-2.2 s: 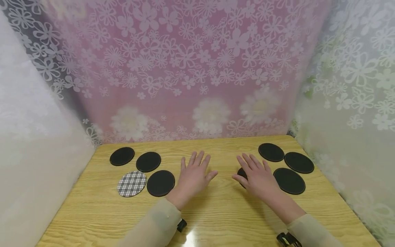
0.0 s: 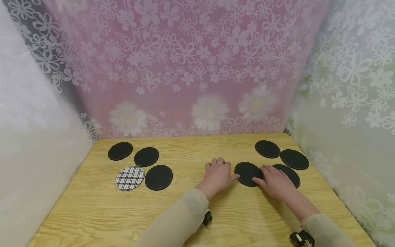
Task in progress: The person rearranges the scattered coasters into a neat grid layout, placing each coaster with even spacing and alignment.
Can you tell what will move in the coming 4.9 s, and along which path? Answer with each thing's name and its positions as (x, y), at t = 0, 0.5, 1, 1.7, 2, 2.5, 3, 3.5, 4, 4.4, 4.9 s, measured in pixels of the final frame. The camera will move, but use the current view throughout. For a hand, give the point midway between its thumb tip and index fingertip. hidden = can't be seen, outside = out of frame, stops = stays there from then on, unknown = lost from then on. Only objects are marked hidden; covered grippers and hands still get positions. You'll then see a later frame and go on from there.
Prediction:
round black coaster: (248, 174) (247, 175) (247, 175) (248, 174) (247, 173) (246, 171) (238, 170) (226, 168) (220, 168) (218, 169) (217, 171)
left hand: (238, 171) (239, 174) (239, 176) (239, 176) (239, 175) (238, 175) (231, 170) (220, 169) (214, 169) (212, 171) (211, 173)
right hand: (260, 173) (260, 176) (261, 177) (261, 176) (261, 170) (260, 166) (252, 165) (240, 163) (234, 163) (232, 164) (231, 166)

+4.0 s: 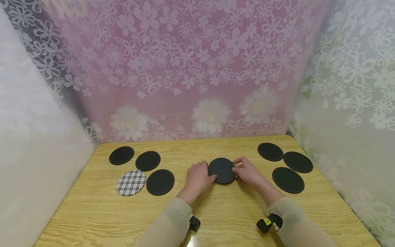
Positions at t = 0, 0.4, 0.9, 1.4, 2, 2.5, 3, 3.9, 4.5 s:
left hand: (216, 172) (214, 174) (213, 176) (213, 176) (213, 176) (213, 176) (213, 173) (229, 169) (245, 169)
right hand: (236, 165) (234, 167) (233, 169) (233, 170) (232, 171) (232, 171) (232, 171) (256, 169) (274, 172)

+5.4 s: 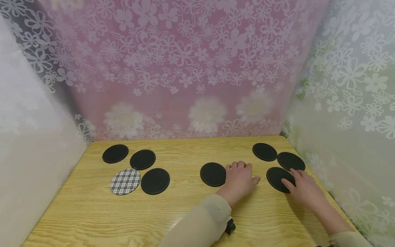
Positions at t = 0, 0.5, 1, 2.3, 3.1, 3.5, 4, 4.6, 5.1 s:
round black coaster: (281, 180) (282, 180) (282, 180) (279, 181) (277, 181) (275, 180) (269, 176) (254, 169) (247, 167)
left hand: (259, 173) (264, 177) (268, 179) (269, 181) (268, 182) (266, 181) (261, 176) (247, 169) (239, 167)
right hand: (291, 174) (297, 178) (298, 180) (292, 184) (291, 182) (291, 181) (285, 176) (269, 168) (261, 165)

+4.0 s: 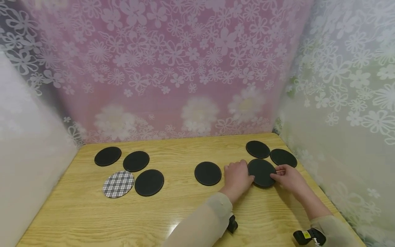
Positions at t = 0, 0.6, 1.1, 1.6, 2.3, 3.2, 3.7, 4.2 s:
round black coaster: (262, 173) (247, 167) (240, 165) (236, 164) (233, 166) stops
left hand: (254, 173) (240, 167) (233, 165) (229, 163) (226, 167) stops
right hand: (277, 172) (262, 165) (254, 162) (250, 161) (248, 163) (247, 166) stops

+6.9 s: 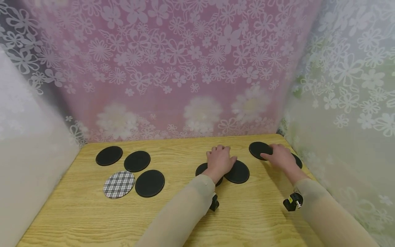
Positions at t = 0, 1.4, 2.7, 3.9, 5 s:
round black coaster: (261, 151) (261, 151) (240, 149) (233, 149) (228, 145)
left hand: (237, 152) (235, 150) (228, 154) (228, 154) (222, 148)
right hand: (270, 149) (271, 155) (249, 152) (242, 151) (241, 141)

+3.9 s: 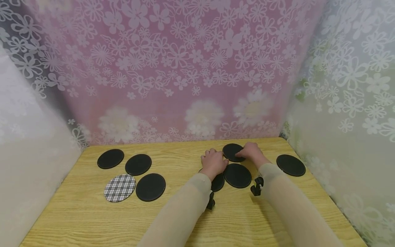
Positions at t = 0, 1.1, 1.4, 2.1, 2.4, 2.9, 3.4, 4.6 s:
round black coaster: (235, 152) (230, 149) (225, 149) (212, 152) (209, 154) (208, 156) stops
left hand: (230, 158) (223, 151) (219, 149) (206, 154) (204, 156) (203, 157) stops
right hand: (243, 155) (243, 145) (239, 146) (225, 149) (222, 151) (221, 153) stops

